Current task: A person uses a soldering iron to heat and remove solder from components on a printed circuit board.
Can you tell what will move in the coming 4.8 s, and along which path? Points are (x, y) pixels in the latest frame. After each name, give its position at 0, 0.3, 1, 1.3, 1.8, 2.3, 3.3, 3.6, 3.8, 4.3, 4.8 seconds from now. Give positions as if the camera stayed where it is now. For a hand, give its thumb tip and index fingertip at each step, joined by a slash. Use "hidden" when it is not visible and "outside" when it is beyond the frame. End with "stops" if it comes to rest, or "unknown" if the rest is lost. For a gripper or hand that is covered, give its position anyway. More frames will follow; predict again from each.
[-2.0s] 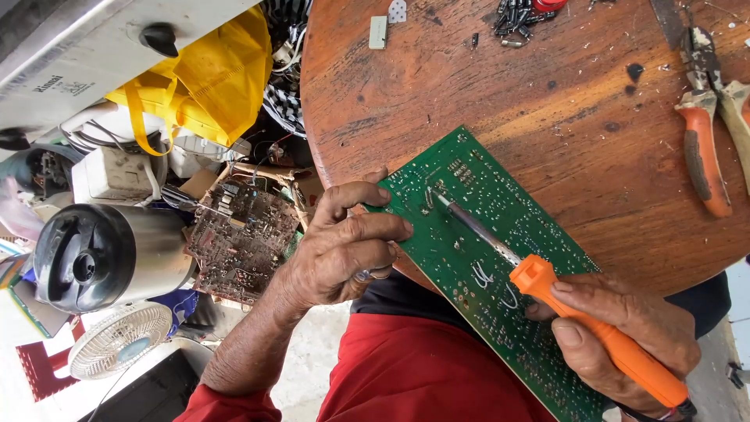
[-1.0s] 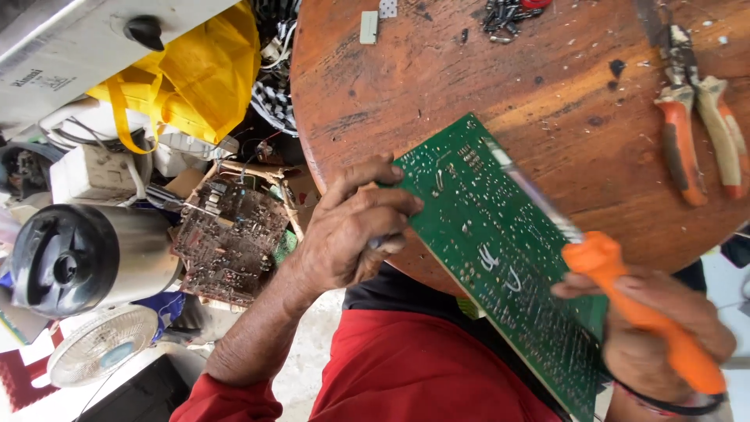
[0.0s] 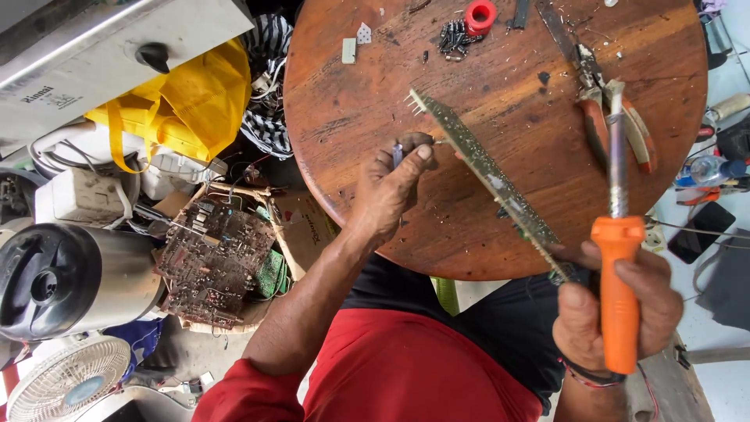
green printed circuit board: (495, 188) (466, 211) (465, 216) (461, 201) (460, 202) (458, 202) (450, 197) (450, 196) (449, 192) (458, 186) (467, 192)
orange-handled soldering iron: (618, 238) (531, 282) (497, 269) (483, 265) (480, 260) (482, 252) (471, 251) (466, 250) (466, 250) (474, 246) (499, 225)
left hand: (426, 150)/(431, 147) (416, 161)/(416, 182) (374, 196)/(375, 202) (367, 204)/(368, 207) (362, 208)/(362, 208) (361, 211)/(361, 207) (351, 209)/(351, 197) (351, 205)/(351, 192) (382, 179)/(382, 160) (382, 170)/(382, 145) (347, 130)/(342, 121)
right hand: (574, 287)/(625, 267) (499, 324)/(529, 314) (501, 313)/(507, 284) (490, 303)/(499, 277) (495, 296)/(500, 270) (501, 284)/(497, 258) (487, 282)/(486, 259) (479, 287)/(484, 262) (478, 286)/(483, 262) (487, 281)/(489, 256) (501, 273)/(507, 239)

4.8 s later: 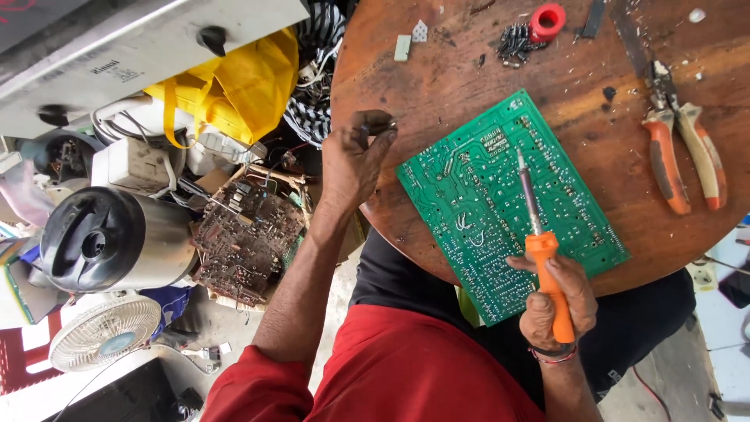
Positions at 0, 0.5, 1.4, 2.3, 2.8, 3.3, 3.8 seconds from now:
green printed circuit board: (511, 209) (516, 209) (514, 211) (561, 235) (563, 268) (558, 283) (553, 287)
orange-handled soldering iron: (541, 247) (541, 249) (504, 298) outside outside outside outside
left hand: (394, 132)/(390, 122) (504, 56)/(499, 65) (402, 236)/(403, 227) (412, 221)/(411, 198) (415, 235)/(411, 232) (410, 242)/(410, 235) (408, 241)/(411, 233)
right hand: (537, 297)/(549, 263) (538, 298)/(547, 264) (486, 320)/(485, 322) (739, 330)/outside outside outside outside

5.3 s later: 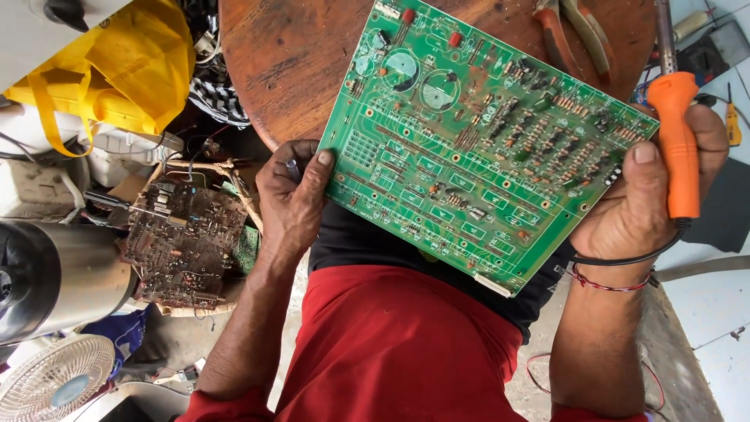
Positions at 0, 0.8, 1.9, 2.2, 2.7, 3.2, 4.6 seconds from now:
green printed circuit board: (475, 147) (500, 161) (483, 181) (483, 182) (490, 189) (476, 198) (491, 197)
orange-handled soldering iron: (673, 98) (710, 114) (683, 113) (677, 110) (680, 119) (664, 123) (686, 135)
left hand: (325, 153)/(327, 154) (337, 175)/(338, 176) (366, 136)/(357, 106) (362, 140)/(357, 112) (362, 151)/(359, 123) (343, 153)/(342, 131) (343, 154)/(343, 131)
right hand: (638, 154)/(692, 117) (676, 164)/(725, 139) (648, 160)/(696, 142) (644, 160)/(688, 135) (649, 166)/(680, 145) (644, 159)/(678, 140) (665, 192)/(709, 161)

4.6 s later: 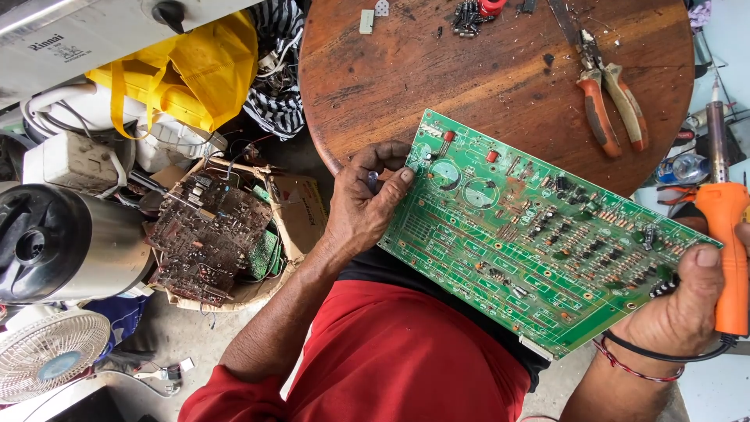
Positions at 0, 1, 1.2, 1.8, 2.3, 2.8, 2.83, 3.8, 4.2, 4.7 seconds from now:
green printed circuit board: (537, 232) (540, 228) (539, 223) (527, 229) (529, 231) (524, 230) (524, 230) (417, 197) (412, 191) (421, 174)
orange-handled soldering iron: (722, 204) (739, 225) (734, 214) (712, 233) (717, 238) (713, 238) (713, 237) (480, 288) (435, 273) (445, 225)
left hand: (408, 172)/(408, 153) (423, 171)/(410, 135) (432, 167)/(412, 133) (442, 159)/(406, 134) (451, 165)/(410, 137) (454, 173)/(408, 142) (454, 173)/(408, 142) (373, 169)/(362, 152) (354, 169)/(356, 167) (360, 161)/(364, 150)
right hand: (699, 252)/(741, 230) (676, 272)/(740, 253) (682, 267)/(735, 243) (654, 283)/(709, 264) (658, 287)/(713, 268) (657, 288)/(718, 269) (656, 287)/(718, 269) (439, 301)/(461, 318) (409, 340)/(428, 307) (469, 269)/(457, 240)

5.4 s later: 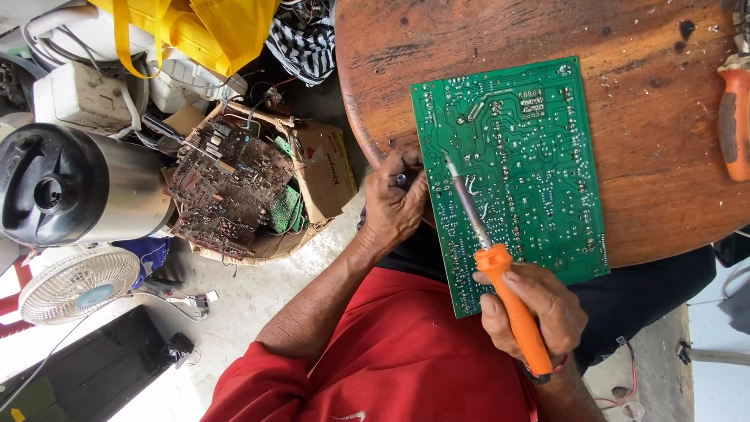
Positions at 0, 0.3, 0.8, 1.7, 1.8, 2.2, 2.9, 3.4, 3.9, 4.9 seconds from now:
orange-handled soldering iron: (495, 261) (501, 261) (497, 255) (492, 255) (492, 255) (492, 254) (492, 255) (494, 256) (492, 257) (477, 256)
right hand: (487, 297)/(509, 276) (504, 298)/(523, 276) (497, 289)/(516, 269) (490, 286)/(508, 268) (490, 287)/(509, 268) (493, 287)/(509, 267) (494, 287)/(510, 267) (497, 290)/(511, 268) (493, 291)/(509, 271) (475, 285)/(490, 269)

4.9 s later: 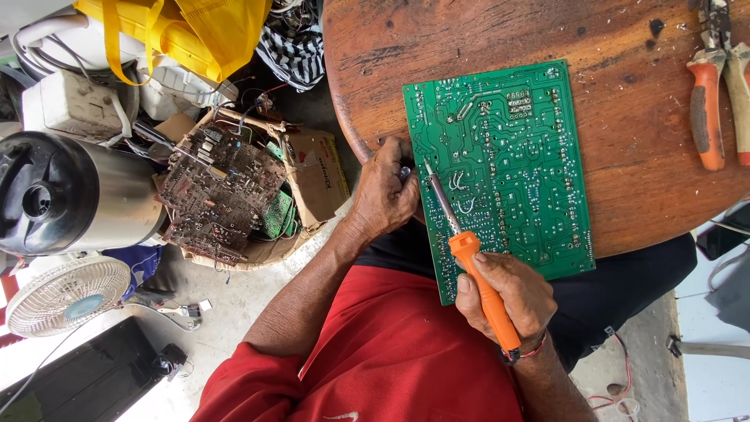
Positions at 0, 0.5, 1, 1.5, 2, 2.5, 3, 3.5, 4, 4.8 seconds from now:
green printed circuit board: (499, 179) (498, 180) (503, 179) (503, 178) (504, 176) (504, 176) (506, 176) (506, 175) (511, 174) (530, 178)
orange-handled soldering iron: (465, 247) (464, 248) (466, 247) (465, 243) (468, 242) (471, 241) (475, 240) (477, 240) (484, 241) (541, 256)
left hand: (417, 167)/(413, 161) (414, 167)/(413, 160) (420, 165)/(416, 169) (424, 159)/(422, 162) (429, 163)/(426, 160) (426, 164)/(423, 160) (425, 163)/(423, 158) (426, 164)/(424, 157) (427, 160)/(423, 155) (471, 80)/(466, 79)
right hand: (464, 275)/(477, 259) (462, 276)/(474, 260) (463, 274)/(474, 260) (460, 269)/(475, 255) (462, 271)/(472, 252) (466, 269)/(476, 252) (470, 268)/(480, 249) (476, 269)/(487, 249) (477, 269)/(490, 246) (535, 289)/(554, 268)

